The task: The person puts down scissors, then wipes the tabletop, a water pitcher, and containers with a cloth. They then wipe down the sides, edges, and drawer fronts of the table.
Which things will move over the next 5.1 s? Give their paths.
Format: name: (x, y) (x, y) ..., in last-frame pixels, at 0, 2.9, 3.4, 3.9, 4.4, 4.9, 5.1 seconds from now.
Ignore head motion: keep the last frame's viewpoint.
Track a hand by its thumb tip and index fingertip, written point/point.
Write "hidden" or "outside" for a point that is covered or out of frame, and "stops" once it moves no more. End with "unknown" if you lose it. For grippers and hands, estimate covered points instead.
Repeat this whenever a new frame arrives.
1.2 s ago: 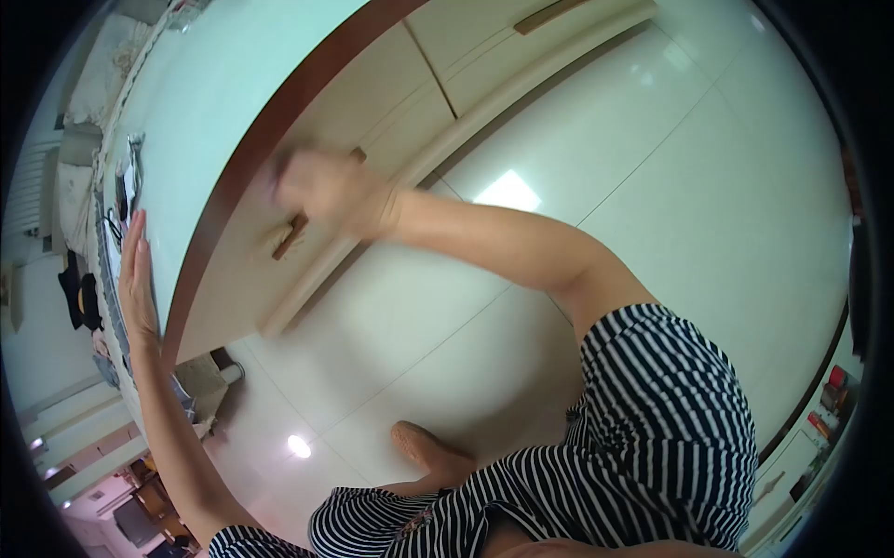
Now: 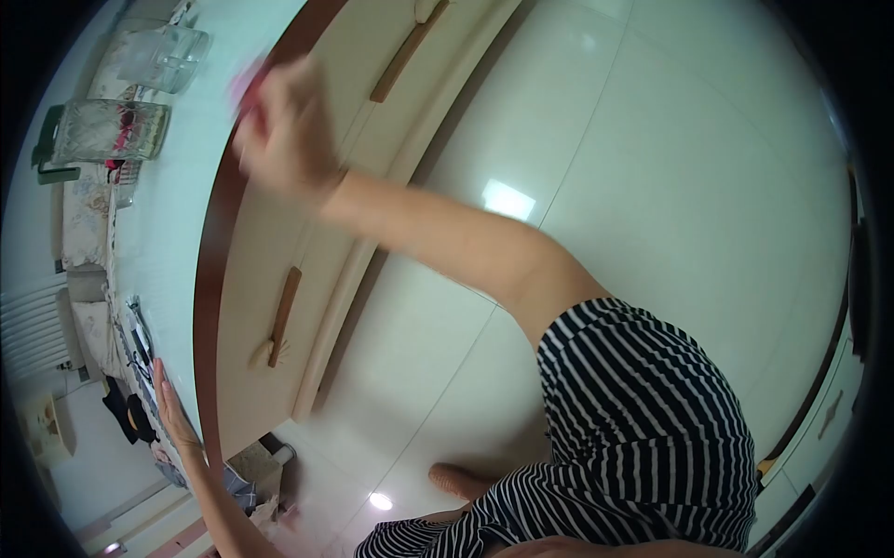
small pink cloth: (249, 89) hidden hidden (296, 388) (360, 217) (345, 235) (407, 101)

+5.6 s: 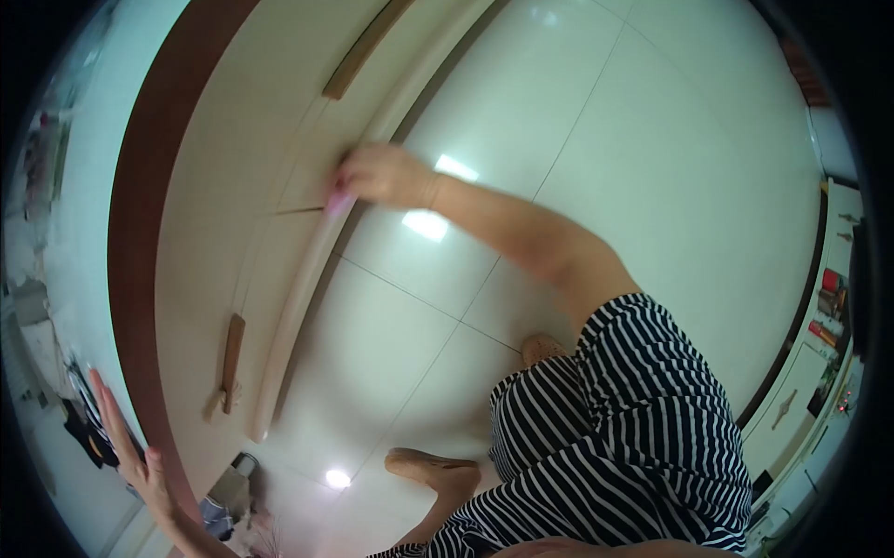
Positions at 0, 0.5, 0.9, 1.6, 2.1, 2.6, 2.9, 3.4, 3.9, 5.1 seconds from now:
small pink cloth: (338, 195) (425, 68) (440, 56) (372, 66) (265, 100) (197, 338) (209, 212) (192, 281) (202, 379) (214, 410)
left hand: (157, 447)/(102, 381) (152, 448)/(97, 384) (153, 443)/(100, 382) (156, 439)/(101, 377) (162, 428)/(111, 370) (160, 427)/(111, 371) (122, 439)/(104, 387) (130, 500)/(113, 481) (152, 491)/(135, 463) (152, 512)/(138, 486)
right hand: (359, 187)/(349, 188) (436, 74)/(433, 75) (447, 73)/(438, 61) outside (258, 113)/(244, 100) (222, 310)/(211, 325) (218, 223)/(187, 220) (194, 288)/(179, 279) (210, 373)/(200, 377) (229, 397)/(215, 407)

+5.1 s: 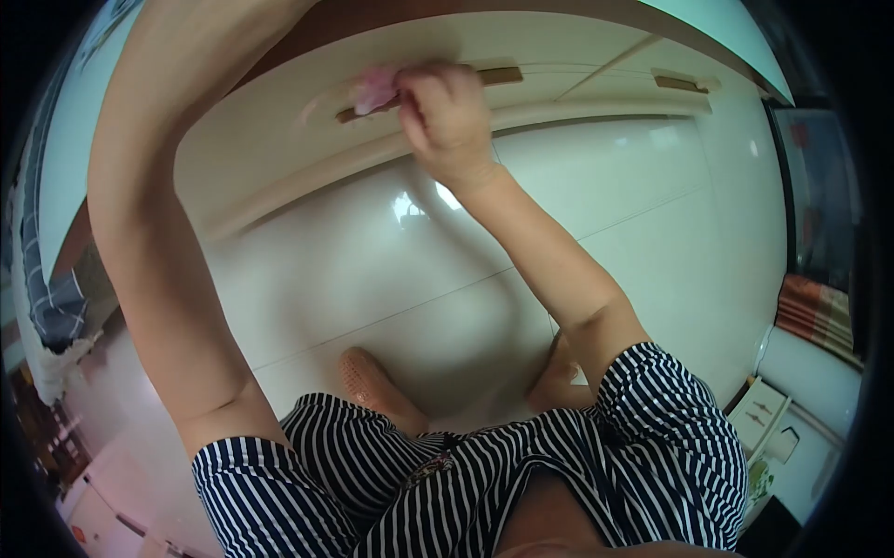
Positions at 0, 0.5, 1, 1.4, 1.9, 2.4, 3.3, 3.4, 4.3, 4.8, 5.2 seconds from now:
small pink cloth: (376, 89) (262, 142) (231, 131) (344, 151) (408, 161) (459, 173) (664, 92) (684, 87) (654, 93) (675, 79) (674, 97)
right hand: (417, 99)/(410, 84) (297, 138)/(283, 134) (241, 144)/(240, 145) (370, 157)/(348, 152) unknown

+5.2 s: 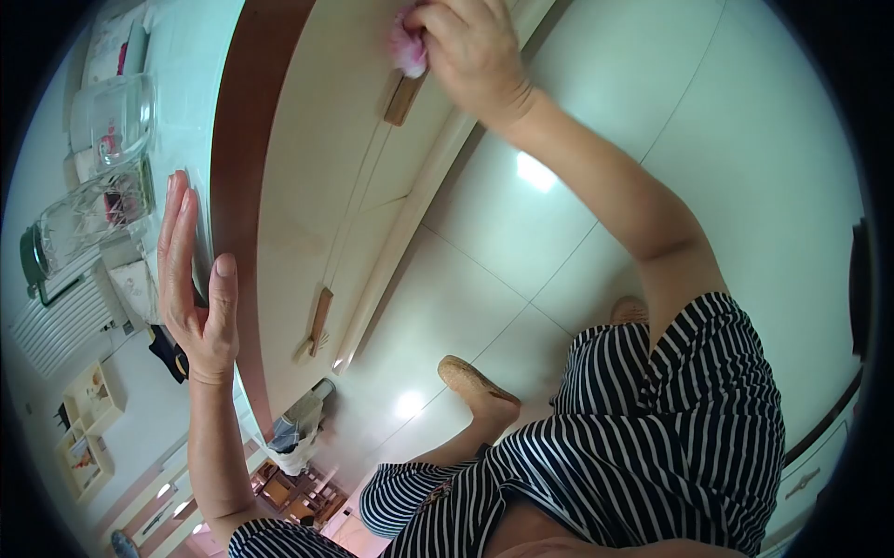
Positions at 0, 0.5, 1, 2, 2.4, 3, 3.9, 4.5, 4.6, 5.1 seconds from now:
small pink cloth: (408, 45) (515, 10) (458, 74) (475, 68) outside outside outside outside outside hidden
left hand: (225, 251)/(191, 187) (222, 249)/(186, 186) (222, 248)/(186, 189) (219, 254)/(185, 193) (219, 254)/(186, 190) (222, 255)/(189, 191) (263, 272)/(200, 184) (227, 181)/(220, 122) unknown
right hand: (415, 57)/(402, 53) (509, 15)/(504, 7) (468, 83)/(460, 77) (490, 69)/(483, 65) outside outside outside (429, 3)/outside (431, 5)/outside unknown

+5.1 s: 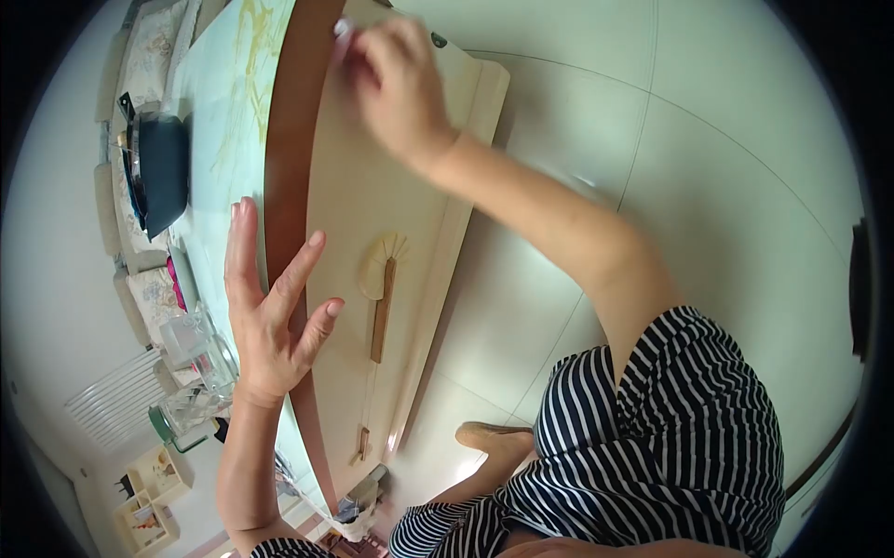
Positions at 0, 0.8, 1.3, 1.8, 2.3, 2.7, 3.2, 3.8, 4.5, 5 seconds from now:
small pink cloth: (344, 42) (387, 146) (411, 156) (417, 193) (439, 243) (467, 149) (437, 246) (448, 221) (486, 160) (444, 273)
left hand: (341, 301)/(311, 235) (308, 318)/(284, 267) (299, 316)/(296, 279) (284, 318)/(295, 284) (284, 317)/(295, 287) (290, 312)/(303, 285) (291, 313)/(303, 287) (278, 321)/(292, 292) (282, 312)/(292, 286) (289, 304)/(300, 279)
right hand: (352, 86)/(351, 73) (392, 159)/(398, 153) (413, 168)/(415, 160) (429, 194)/(426, 184) (449, 243)/(443, 244) (479, 152)/(465, 147) (453, 242)/(440, 247) (458, 225)/(450, 228) (490, 145)/(487, 133) (442, 254)/(446, 258)

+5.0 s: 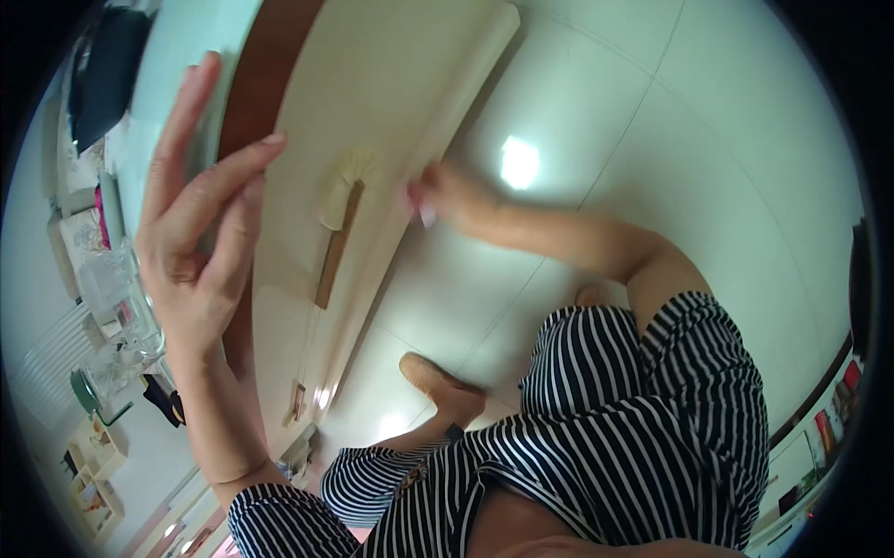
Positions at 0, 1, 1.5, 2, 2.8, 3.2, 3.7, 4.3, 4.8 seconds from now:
small pink cloth: (420, 199) outside outside (146, 2) hidden hidden hidden outside outside
left hand: (249, 182)/(273, 144) (202, 143)/(197, 86) (223, 157)/(189, 74) (221, 142)/(205, 68) outside unknown
right hand: (423, 177)/(424, 183) outside outside (156, 5)/outside unknown

